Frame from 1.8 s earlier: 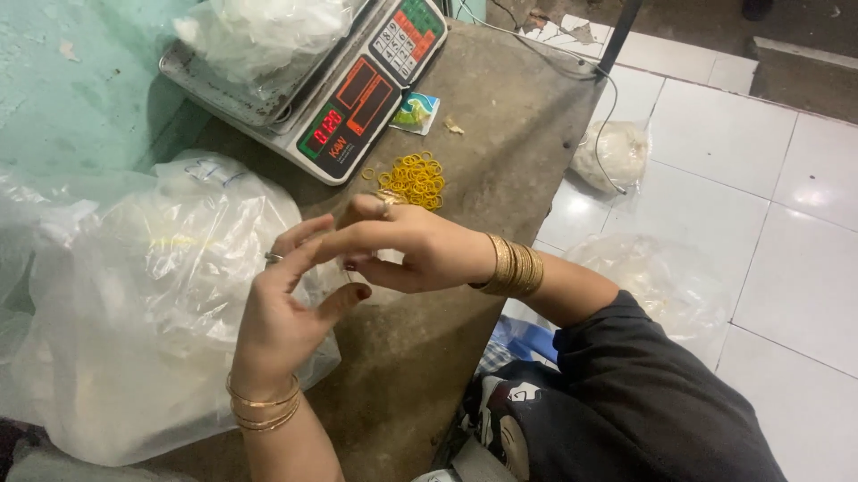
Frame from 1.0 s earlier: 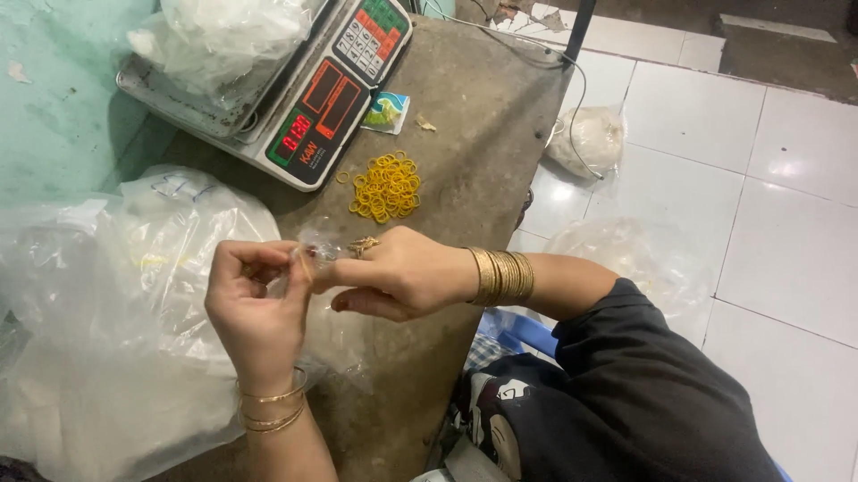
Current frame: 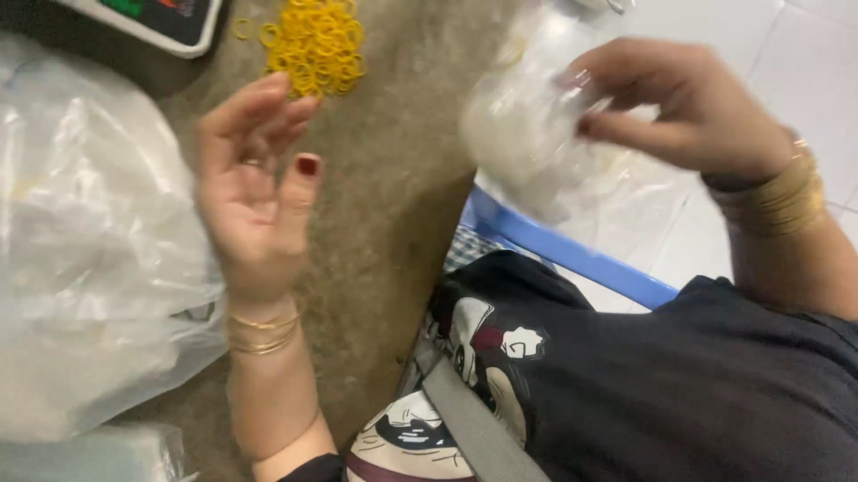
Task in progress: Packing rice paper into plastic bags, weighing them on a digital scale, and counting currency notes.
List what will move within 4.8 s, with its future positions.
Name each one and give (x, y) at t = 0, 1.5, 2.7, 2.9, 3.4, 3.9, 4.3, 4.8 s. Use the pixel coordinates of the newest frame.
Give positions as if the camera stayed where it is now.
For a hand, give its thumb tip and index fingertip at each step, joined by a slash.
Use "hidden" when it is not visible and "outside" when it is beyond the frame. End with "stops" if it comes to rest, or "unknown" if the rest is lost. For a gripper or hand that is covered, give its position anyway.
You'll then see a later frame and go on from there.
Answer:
white handwritten paper note: hidden (169, 103) (137, 68) (134, 69) (137, 74) (136, 77) (140, 79) (142, 81)
left hand: (312, 152)/(278, 99) (153, 131)/(129, 114) (132, 125)/(125, 109) (130, 128)/(125, 110) (129, 128)/(125, 111) (123, 129)/(121, 112) stops
right hand: (582, 130)/(560, 86) (131, 12)/(139, 19) (163, 57)/outside (157, 58)/outside (154, 61)/outside (153, 64)/outside (158, 65)/outside (160, 65)/outside

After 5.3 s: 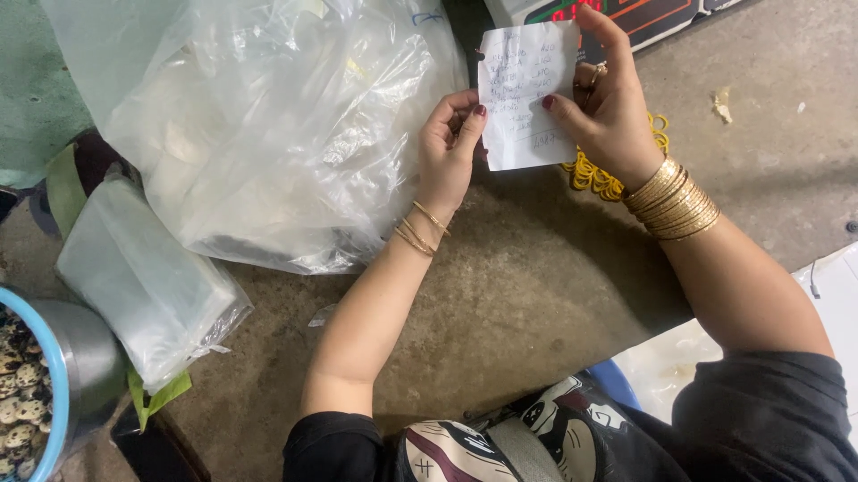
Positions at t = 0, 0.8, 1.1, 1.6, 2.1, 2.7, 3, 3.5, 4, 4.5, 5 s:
right hand: (548, 97)/(580, 12) (562, 82)/(577, 14) stops

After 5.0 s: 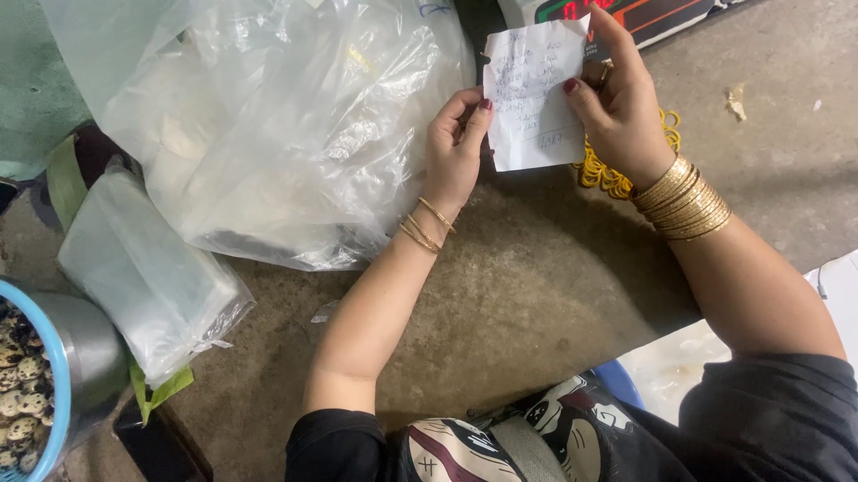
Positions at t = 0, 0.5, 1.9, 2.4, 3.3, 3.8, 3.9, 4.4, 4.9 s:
left hand: (487, 106)/(497, 102) (488, 106)/(497, 103) (488, 104)/(498, 104) (487, 105)/(496, 103) (471, 97)/(494, 95) (462, 93)/(502, 84) (460, 93)/(502, 84) (462, 93)/(502, 84) (470, 98)/(505, 85)
right hand: (571, 79)/(585, 10) (573, 80)/(589, 6) (571, 80)/(587, 7) (569, 80)/(585, 7) (569, 80)/(584, 8) (572, 83)/(578, 21) (571, 84)/(573, 25) (570, 84)/(573, 29) (571, 81)/(568, 35)

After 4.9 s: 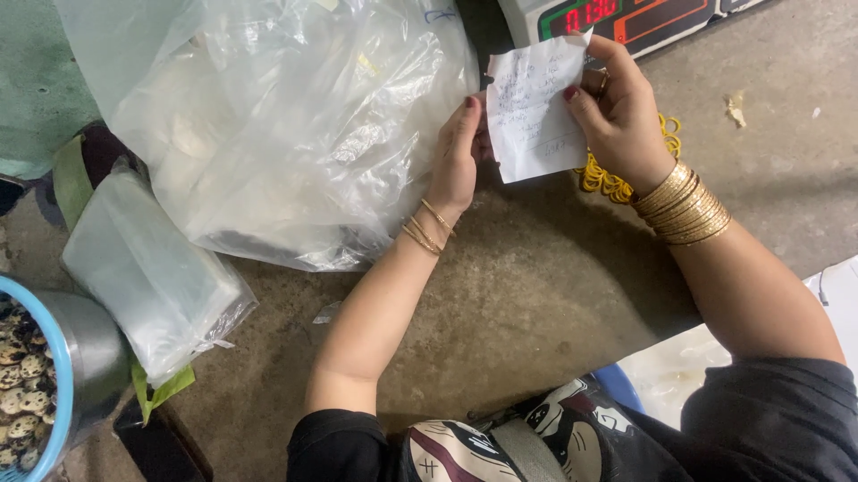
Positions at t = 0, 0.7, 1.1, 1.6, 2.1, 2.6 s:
white handwritten paper note: (538, 108) (530, 109) (530, 109) (531, 109) (531, 108) (533, 125)
left hand: (473, 104)/(507, 91) (486, 121)/(506, 95) (484, 120)/(504, 98) (483, 121)/(502, 100) (484, 120)/(504, 98) (481, 120)/(505, 109)
right hand: (572, 88)/(570, 43) (567, 90)/(567, 56) (569, 89)/(567, 55) (569, 89)/(568, 54) (567, 90)/(567, 55) (575, 88)/(558, 64)

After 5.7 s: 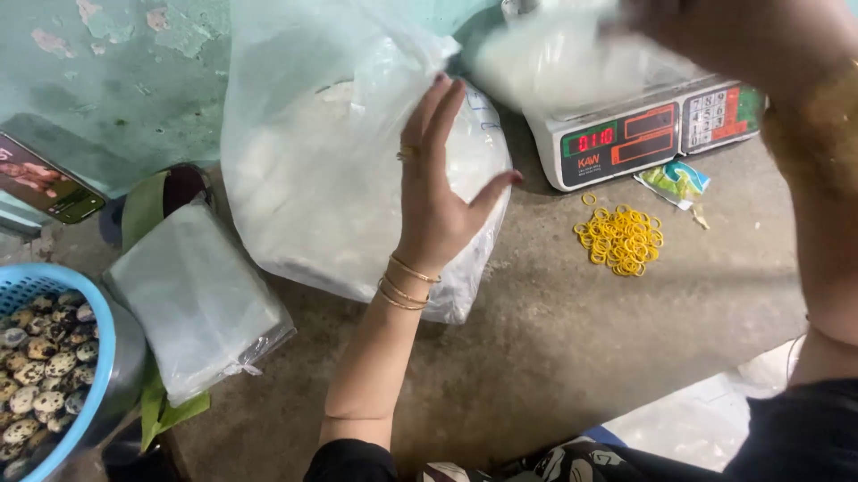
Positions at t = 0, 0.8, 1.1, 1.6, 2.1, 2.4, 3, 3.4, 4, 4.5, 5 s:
small clear bag of rice paper: hidden (568, 240) (565, 254) (564, 264) (573, 273) (553, 270) (564, 292) (614, 303) (605, 327) (643, 339) (623, 352)
left hand: (521, 170)/(462, 94) (563, 241)/(564, 157) (558, 257)/(537, 245) (522, 235)/(542, 206) (561, 263)/(581, 228) (553, 235)/(565, 227) (577, 249)/(587, 242) (588, 253)/(603, 244) (591, 273)/(601, 257) (588, 289)/(577, 296) (580, 320)/(601, 277)

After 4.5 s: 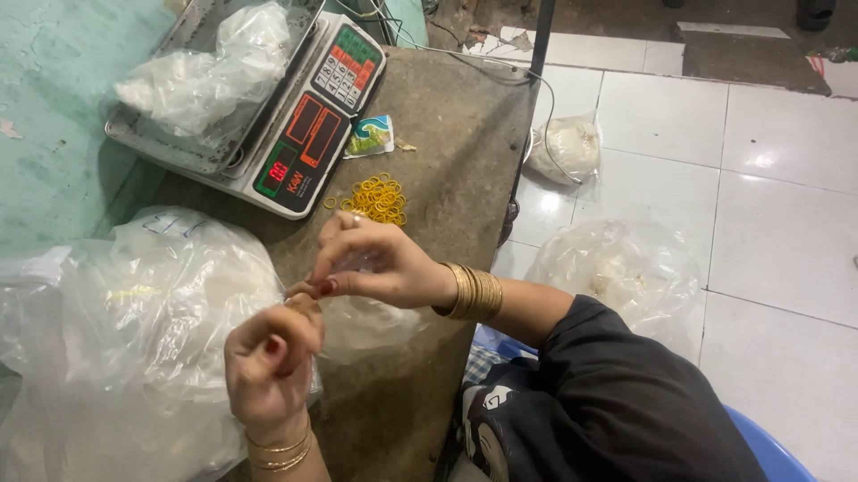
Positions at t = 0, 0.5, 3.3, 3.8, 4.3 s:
small clear bag of rice paper: (252, 39) (252, 39) hidden hidden (365, 323)
left hand: (283, 338)/(295, 342) (334, 342)/(320, 296) unknown
right hand: (324, 289)/(317, 283) (322, 325)/(291, 319) unknown

